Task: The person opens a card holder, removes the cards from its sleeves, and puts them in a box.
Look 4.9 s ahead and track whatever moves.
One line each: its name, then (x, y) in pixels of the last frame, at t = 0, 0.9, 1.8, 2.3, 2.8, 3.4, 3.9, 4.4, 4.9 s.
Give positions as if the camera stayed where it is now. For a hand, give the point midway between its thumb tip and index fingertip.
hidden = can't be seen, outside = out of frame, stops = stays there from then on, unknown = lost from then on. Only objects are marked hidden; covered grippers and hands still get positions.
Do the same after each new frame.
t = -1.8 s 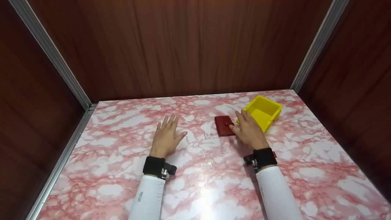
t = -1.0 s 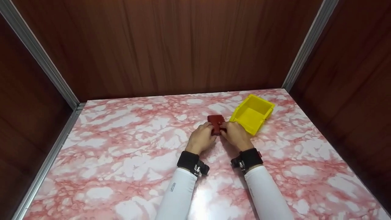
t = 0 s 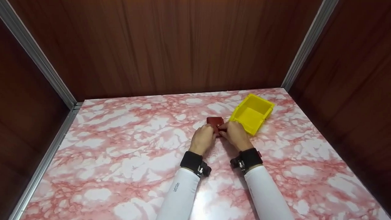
red card holder: (216, 126) (215, 129) (204, 136) (198, 141) (195, 144) (195, 145) stops
left hand: (217, 132) (215, 132) (206, 138) (198, 145) (196, 147) stops
right hand: (222, 128) (222, 130) (212, 138) (205, 142) (203, 145) (203, 147) (203, 147) (203, 147) (206, 148)

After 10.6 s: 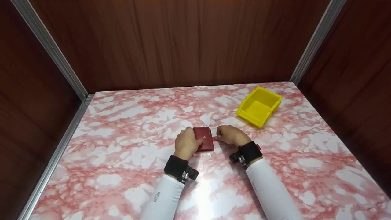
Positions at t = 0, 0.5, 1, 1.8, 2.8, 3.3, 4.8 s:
red card holder: (203, 139) (204, 138) (204, 137) (203, 137) (199, 139) stops
left hand: (201, 135) (210, 136) (211, 138) (212, 139) (188, 130) (180, 135) (182, 136)

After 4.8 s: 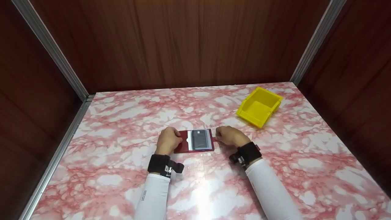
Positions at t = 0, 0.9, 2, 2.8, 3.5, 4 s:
left hand: (183, 136) (191, 134) (195, 137) stops
right hand: (219, 137) (214, 136) (209, 139) stops

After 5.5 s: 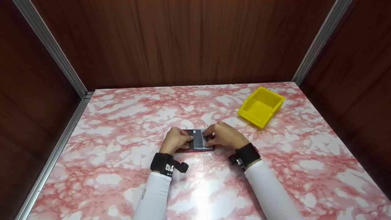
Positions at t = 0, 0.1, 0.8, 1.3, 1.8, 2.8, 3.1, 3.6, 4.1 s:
black chip card: (195, 139) (195, 139) (194, 139) (190, 138) (187, 137) (191, 134) (194, 133) (198, 132) (200, 131)
left hand: (194, 136) (194, 135) (192, 135) (188, 134) (186, 133) (191, 130) (193, 130) (197, 130) (199, 129)
right hand: (206, 139) (206, 140) (206, 139) (206, 140) (206, 140) (207, 137) (209, 132) stops

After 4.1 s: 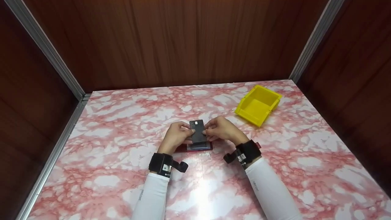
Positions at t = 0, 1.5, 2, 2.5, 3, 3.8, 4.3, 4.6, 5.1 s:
black chip card: (197, 131) (252, 103) (252, 107) (249, 111) (249, 111) (249, 110) (251, 112) stops
left hand: (197, 129) (196, 133) (195, 133) (195, 133) (196, 135) (196, 135) (195, 135) (193, 135) (187, 136)
right hand: (206, 130) (262, 101) (260, 104) (256, 108) (257, 109) (257, 109) (232, 114) (214, 129) (207, 138)

